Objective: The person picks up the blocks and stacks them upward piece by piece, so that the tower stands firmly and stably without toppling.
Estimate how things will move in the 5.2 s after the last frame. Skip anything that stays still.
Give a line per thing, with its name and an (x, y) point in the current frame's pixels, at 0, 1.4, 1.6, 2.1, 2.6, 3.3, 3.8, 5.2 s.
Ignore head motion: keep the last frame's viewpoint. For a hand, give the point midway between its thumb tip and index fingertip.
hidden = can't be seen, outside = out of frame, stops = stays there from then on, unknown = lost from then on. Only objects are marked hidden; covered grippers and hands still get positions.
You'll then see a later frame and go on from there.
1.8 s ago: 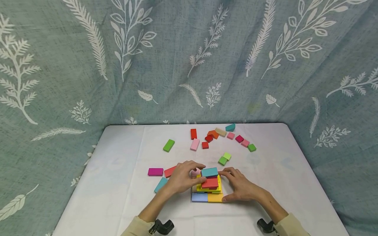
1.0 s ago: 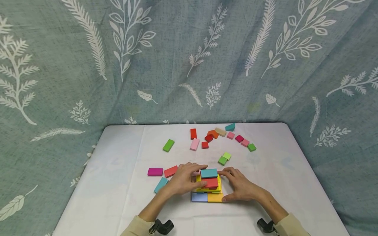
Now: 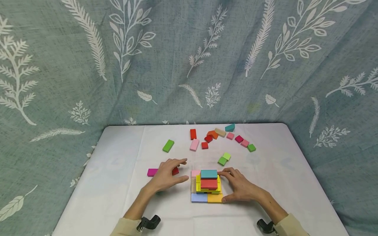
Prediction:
coral red rectangular block: (175, 171) (209, 187) (210, 185) stops
magenta rectangular block: (152, 172) (152, 172) (152, 172) (152, 172) (152, 172) (152, 172) (152, 172) (176, 163)
left hand: (181, 168) (207, 187) (207, 186) (210, 184) (205, 175) (203, 175) (173, 162) (171, 161)

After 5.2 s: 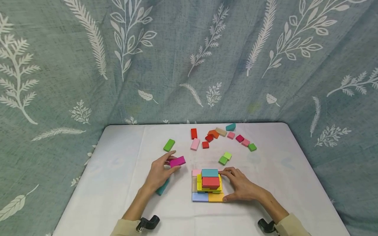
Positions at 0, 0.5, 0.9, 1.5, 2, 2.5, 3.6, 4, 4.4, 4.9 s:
magenta rectangular block: (177, 162) (210, 169) (211, 171) stops
teal rectangular block: (162, 187) (162, 187) (162, 187) (162, 187) (163, 185) (163, 184) (209, 182) (212, 180) stops
left hand: (172, 161) (205, 168) (207, 171) (206, 171) (178, 171) (163, 178) (208, 182) (212, 183) (211, 178) (208, 173)

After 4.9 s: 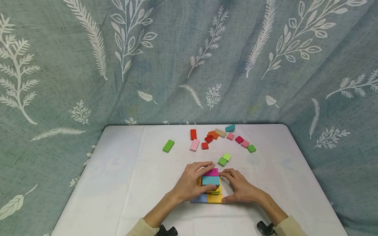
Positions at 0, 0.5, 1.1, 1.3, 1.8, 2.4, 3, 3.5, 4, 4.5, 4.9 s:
green rectangular block: (168, 146) (168, 146) (169, 145) (176, 147) (205, 165) (210, 171) stops
pink rectangular block: (194, 145) (194, 145) (194, 145) (194, 145) (194, 145) (194, 145) (194, 145) (194, 145) (195, 145) (195, 147) (202, 155)
left hand: (207, 174) (163, 143) (162, 147) (169, 149) (196, 166) (202, 171) (201, 167) (184, 147) (186, 147) (185, 147) (189, 156)

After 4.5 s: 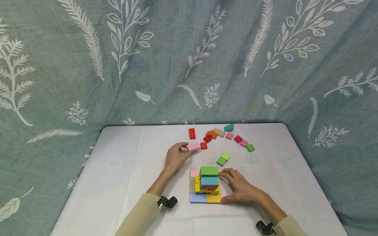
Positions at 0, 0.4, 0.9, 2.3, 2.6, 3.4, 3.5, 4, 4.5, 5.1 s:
pink rectangular block: (194, 147) (200, 155) (209, 180) stops
lime square block: (226, 157) (226, 157) (226, 157) (226, 157) (226, 157) (226, 157) (225, 156) (223, 152) (214, 169) (214, 168)
left hand: (183, 148) (187, 156) (197, 181) (191, 177) (187, 183) unknown
right hand: (211, 187) (211, 187) (211, 187) (210, 187) (211, 187) (220, 155) (219, 155) (217, 155) (208, 171) (207, 171)

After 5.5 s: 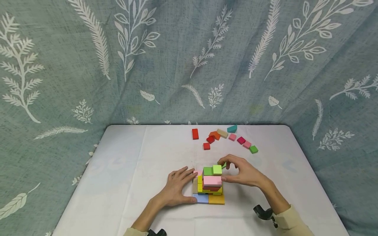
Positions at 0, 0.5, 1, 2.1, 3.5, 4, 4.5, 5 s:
green square block: (223, 165) (223, 164) (221, 155) (208, 169) stops
right hand: (213, 170) (216, 164) (214, 157) (201, 172) (206, 146) (200, 147) (202, 147) (207, 149)

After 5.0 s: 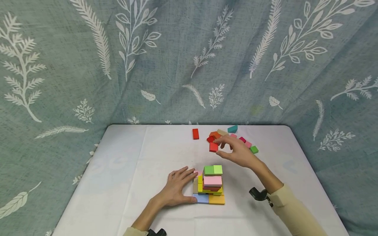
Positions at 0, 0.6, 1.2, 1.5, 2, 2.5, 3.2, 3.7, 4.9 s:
red square block: (213, 147) (219, 173) (219, 183) (219, 182) stops
right hand: (208, 149) (213, 174) (216, 181) (215, 182) (211, 181) (209, 181) (207, 182) (217, 170) (240, 151)

